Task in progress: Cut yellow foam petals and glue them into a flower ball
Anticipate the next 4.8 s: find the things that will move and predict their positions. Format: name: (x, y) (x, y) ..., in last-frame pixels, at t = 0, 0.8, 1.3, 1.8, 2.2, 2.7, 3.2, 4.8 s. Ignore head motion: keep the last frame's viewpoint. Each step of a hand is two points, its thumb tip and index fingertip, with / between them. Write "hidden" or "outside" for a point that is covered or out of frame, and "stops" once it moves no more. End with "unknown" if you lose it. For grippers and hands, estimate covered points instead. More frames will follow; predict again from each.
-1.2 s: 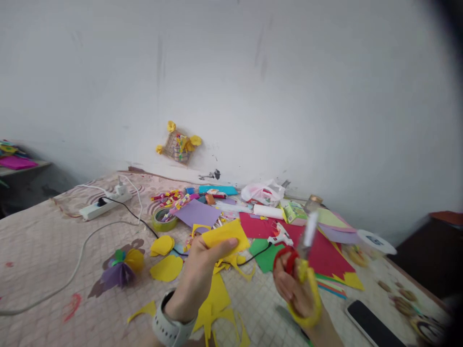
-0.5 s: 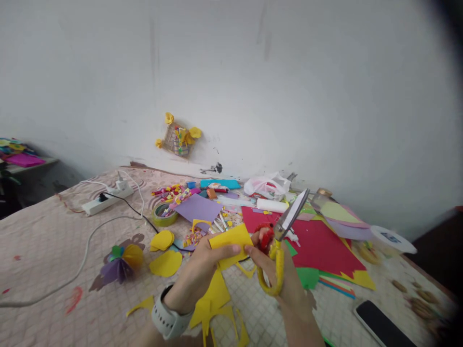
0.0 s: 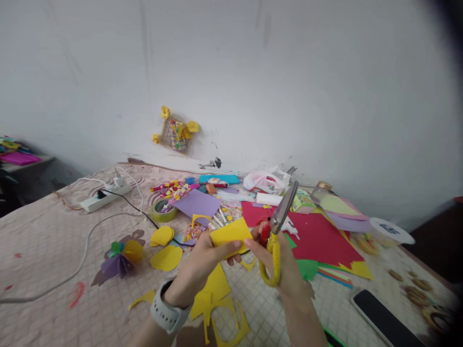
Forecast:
scissors with red and yellow handles: (274, 232) (267, 233) (222, 247) (220, 249) (220, 249) (220, 248) (221, 248) hidden
folded yellow foam piece: (232, 236) (222, 231) (193, 217) stops
left hand: (243, 242)/(242, 254) (234, 235)/(235, 239) (205, 220)/(204, 222) (207, 221)/(206, 217) (207, 220)/(206, 215) (207, 220)/(205, 214) (207, 220)/(207, 220) (206, 219)/(208, 223)
right hand: (245, 240)/(261, 236) (238, 238)/(248, 238) (208, 263)/(207, 249) (206, 270)/(205, 249) (206, 269)/(203, 251) (207, 265)/(204, 253) (207, 264)/(205, 253) unknown

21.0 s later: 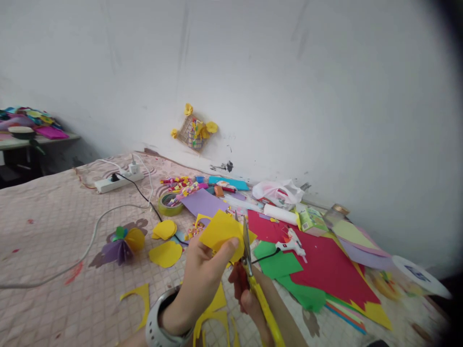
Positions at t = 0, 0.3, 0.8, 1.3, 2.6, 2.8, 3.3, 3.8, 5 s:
left hand: (239, 238)/(237, 250) (239, 238)/(238, 247) (237, 238)/(235, 244) (237, 237)/(235, 238) (233, 237)/(233, 239) (235, 238)/(233, 241) (234, 237)/(232, 244) (234, 238)/(232, 244) (233, 236)/(231, 237)
right hand: (241, 291)/(234, 286) (242, 293)/(236, 289) (243, 290)/(236, 290) (242, 288)/(237, 288) (242, 286)/(245, 298) (241, 284)/(247, 299) (246, 284)/(247, 299) (244, 283)/(241, 294) (246, 292)/(248, 292)

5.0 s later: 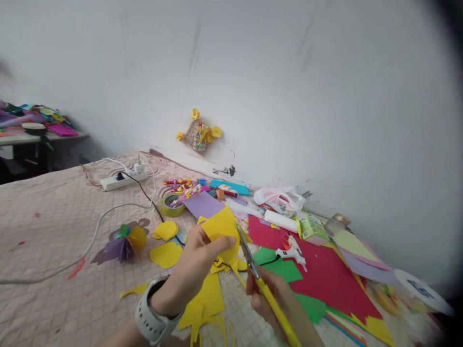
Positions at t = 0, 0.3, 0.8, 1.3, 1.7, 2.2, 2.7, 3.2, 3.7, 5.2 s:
scissors with red and yellow handles: (257, 277) (290, 275) (296, 265) (288, 267) (282, 268) (245, 274) (251, 278) (254, 277) (254, 276) (257, 278)
folded yellow foam piece: (223, 231) (225, 231) (259, 279) (257, 281) (240, 249) (210, 218) (215, 222) (228, 236) (229, 239) (228, 240)
left hand: (237, 238)/(235, 239) (240, 240)/(239, 243) (265, 295)/(270, 300) (265, 292)/(266, 294) (252, 252)/(250, 259) (222, 219)/(223, 220) (227, 223)/(227, 224) (242, 236)/(236, 250) (243, 239)/(237, 253) (243, 240)/(238, 251)
right hand: (247, 294)/(249, 295) (280, 296)/(277, 284) (265, 279)/(265, 267) unknown

